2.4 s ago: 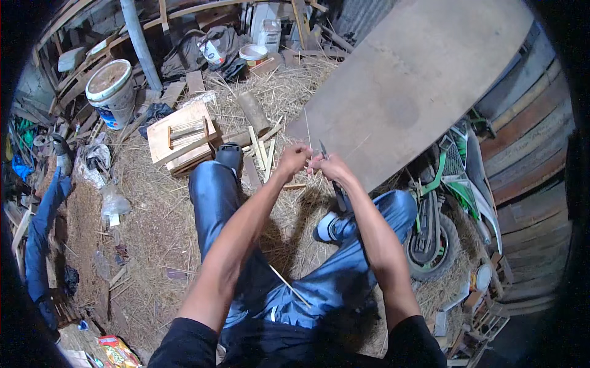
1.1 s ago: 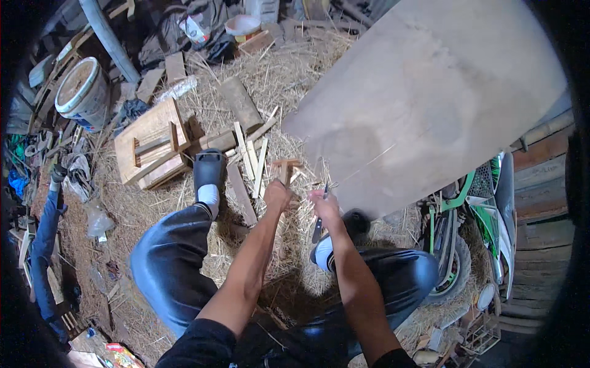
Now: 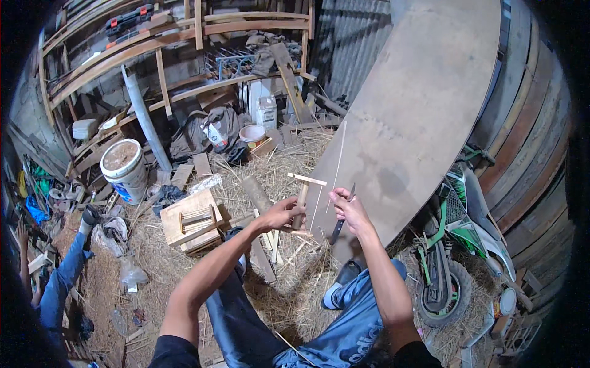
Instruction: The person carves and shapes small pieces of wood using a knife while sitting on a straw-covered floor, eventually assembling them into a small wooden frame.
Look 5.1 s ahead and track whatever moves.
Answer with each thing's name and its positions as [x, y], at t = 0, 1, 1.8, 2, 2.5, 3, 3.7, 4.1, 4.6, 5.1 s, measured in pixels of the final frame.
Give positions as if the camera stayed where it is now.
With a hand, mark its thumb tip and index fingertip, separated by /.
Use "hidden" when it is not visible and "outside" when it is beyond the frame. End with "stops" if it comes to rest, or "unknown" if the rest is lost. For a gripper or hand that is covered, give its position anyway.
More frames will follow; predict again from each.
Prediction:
black-handled knife: [343, 215] [339, 208] [335, 209] [335, 209] [337, 208] [334, 206] [326, 205] [322, 207] [330, 207] [335, 211]
long thin bamboo stick: [336, 167] [360, 176] [360, 179] [360, 179] [366, 182] [360, 182] [361, 178] [353, 165] [342, 174] [325, 158]
small I-shaped wooden frame: [301, 204] [285, 198] [287, 198] [286, 198] [284, 197] [277, 198] [279, 200] [278, 202] [285, 199] [287, 193]
left hand: [304, 211]/[306, 209] [306, 213]/[302, 192] [313, 210]/[307, 193] [312, 211]/[306, 193] [312, 208]/[306, 193] [307, 207]/[299, 195] [308, 208]/[301, 196] [306, 210]/[298, 198] [310, 207]/[302, 192] [290, 197]/[291, 178]
right hand: [332, 194]/[332, 195] [337, 187]/[338, 186] [334, 189]/[337, 186] [333, 188]/[336, 186] [329, 191]/[332, 188] [320, 193]/[321, 190] [314, 196]/[316, 197] [311, 195]/[313, 197] [320, 187]/[315, 193] [317, 196]/[316, 196]

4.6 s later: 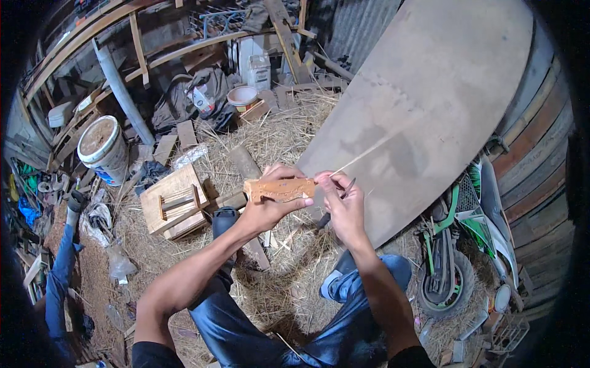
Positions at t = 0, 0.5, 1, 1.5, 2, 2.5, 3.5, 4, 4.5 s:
black-handled knife: [338, 201] [343, 203] [332, 209] [340, 196] [344, 195] [321, 196] [335, 206] [358, 210] [335, 204]
long thin bamboo stick: [357, 158] [333, 132] [283, 138] [301, 192] [306, 193] [305, 187] [313, 194] [299, 197] [312, 196]
small I-shaped wooden frame: [278, 190] [281, 179] [264, 197] [239, 207] [249, 216] [253, 222] [253, 225] [242, 222] [250, 224]
left hand: [311, 201]/[302, 180] [285, 184]/[285, 159] [271, 165]/[276, 155] [281, 190]/[278, 182] [303, 207]/[301, 207] [301, 201]/[302, 199] [305, 208]/[306, 206] [293, 211]/[292, 208] [304, 209]/[301, 208]
right hand: [326, 176]/[318, 182] [320, 183]/[319, 181] [305, 199]/[303, 197] [321, 190]/[322, 189] [336, 167]/[333, 164] [314, 190]/[311, 190] [318, 189]/[317, 190] [343, 178]/[341, 180] [319, 186]/[319, 189]

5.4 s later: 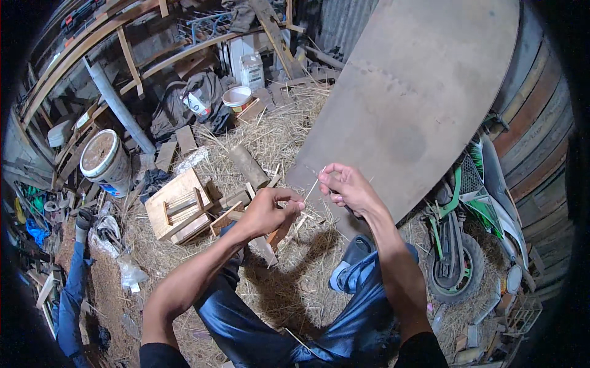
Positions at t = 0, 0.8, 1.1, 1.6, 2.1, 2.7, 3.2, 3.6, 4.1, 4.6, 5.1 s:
black-handled knife: [343, 201] [356, 198] [337, 186] [352, 184] [358, 185] [353, 189] [352, 190] [341, 202] [327, 206] [333, 203] [325, 203]
long thin bamboo stick: [309, 193] [314, 201] [309, 184] [337, 177] [369, 143] [384, 156] [385, 160] [384, 194] [364, 217] [338, 215] [325, 197]
small I-shaped wooden frame: [253, 221] [252, 222] [253, 216] [268, 206] [281, 200] [302, 194] [298, 195] [299, 196] [281, 183] [287, 181] [284, 177]
left hand: [303, 206]/[301, 206] [306, 217]/[305, 215] [303, 198]/[301, 199] [292, 183]/[295, 176] [272, 168]/[283, 169] [304, 190]/[300, 174] [302, 189]/[296, 174] [301, 187]/[294, 172] [301, 187]/[291, 171] [296, 180]/[287, 167] [300, 183]/[291, 169]
right hand: [321, 176]/[321, 179] [342, 151]/[341, 156] [317, 177]/[316, 176] [341, 159]/[338, 158] [347, 158]/[342, 156] [332, 173]/[329, 171] [329, 175]/[327, 173] [323, 181]/[320, 177] [311, 185]/[312, 178] [312, 190]/[319, 182] [306, 184]/[312, 177]

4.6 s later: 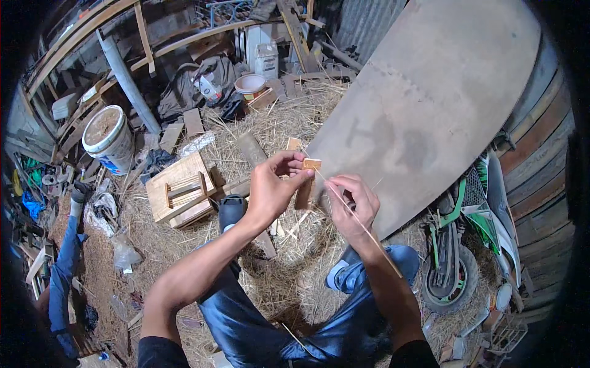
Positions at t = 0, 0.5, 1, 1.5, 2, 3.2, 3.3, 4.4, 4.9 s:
black-handled knife: [348, 200] [340, 199] [339, 198] [347, 190] [341, 193] [351, 195] [351, 196] [363, 200] [356, 202]
long thin bamboo stick: [352, 213] [340, 193] [322, 175] [313, 163] [275, 151] [361, 123] [366, 130] [395, 138] [390, 135]
small I-shaped wooden frame: [301, 173] [300, 169] [295, 165] [313, 170] [295, 185] [336, 145] [339, 148] [354, 157] [352, 158]
left hand: [311, 173]/[302, 159] [315, 176]/[307, 161] [313, 175]/[305, 160] [296, 160]/[296, 154] [267, 143]/[273, 143] [296, 186]/[318, 175] [295, 187]/[319, 177] [304, 197]/[322, 183] [304, 201]/[326, 187]
right hand: [328, 184]/[337, 177] [322, 178]/[329, 171] [324, 178]/[329, 175] [325, 185]/[328, 166] [319, 196]/[323, 191] [333, 175]/[327, 172] [334, 176]/[327, 173] [339, 184]/[338, 183] [335, 190]/[334, 195]

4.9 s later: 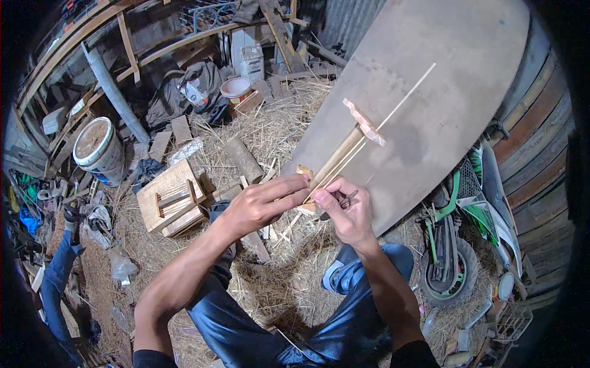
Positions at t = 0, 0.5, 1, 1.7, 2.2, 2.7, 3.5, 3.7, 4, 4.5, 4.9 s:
long thin bamboo stick: [373, 132] [369, 135] [365, 132] [380, 138] [385, 156] [382, 146] [386, 148] [386, 154] [388, 150] [385, 146] [371, 137]
small I-shaped wooden frame: [336, 158] [335, 160] [334, 159] [347, 159] [345, 165] [345, 162] [349, 165] [349, 168] [351, 167] [349, 165] [341, 165]
left hand: [288, 205]/[309, 191] [287, 208]/[309, 193] [286, 207]/[308, 193] [305, 196]/[310, 174] [306, 201]/[307, 177] [306, 198]/[300, 175] [305, 202]/[298, 182] [301, 201]/[297, 181] stops
right hand: [318, 194]/[318, 199] [314, 199]/[316, 205] [312, 199]/[314, 203] [320, 185]/[316, 187] [316, 188]/[313, 186] [317, 187]/[316, 187] [317, 184]/[314, 182] [316, 187]/[314, 185] [316, 186]/[313, 183] [316, 184]/[313, 184] [311, 187]/[308, 189]

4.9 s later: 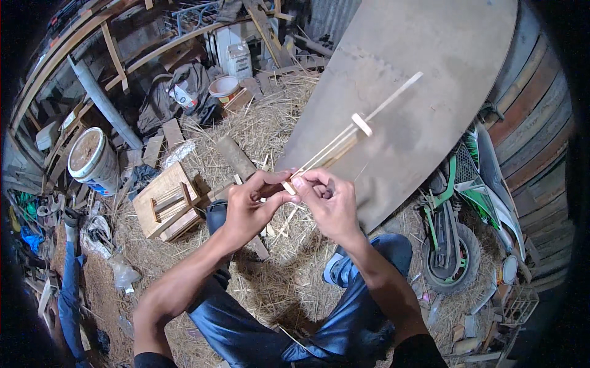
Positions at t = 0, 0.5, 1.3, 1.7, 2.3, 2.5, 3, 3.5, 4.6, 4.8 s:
black-handled knife: [328, 193] [330, 199] [326, 199] [324, 200] [326, 200] [324, 202] [319, 195] [307, 185] [328, 176] [327, 176]
long thin bamboo stick: [360, 125] [321, 151] [320, 138] [316, 141] [313, 147] [315, 148] [324, 173] [319, 210] [330, 220] [333, 220]
small I-shaped wooden frame: [330, 156] [319, 159] [310, 161] [305, 164] [307, 168] [306, 168] [304, 184] [293, 211] stops
left hand: [288, 193]/[285, 175] [296, 198]/[296, 184] [293, 197]/[295, 184] [292, 200]/[295, 189] [296, 197]/[299, 184] [294, 194]/[295, 180] [267, 158]/[274, 151] [270, 178]/[279, 169] [276, 176]/[284, 175] [277, 177]/[285, 175]
right hand: [300, 181]/[298, 183] [306, 179]/[304, 185] [304, 177]/[301, 184] [303, 179]/[300, 182] [308, 175]/[304, 182] [307, 175]/[304, 180] [292, 189]/[292, 197] [294, 182]/[295, 178] [299, 180]/[300, 181] [300, 181]/[303, 179]

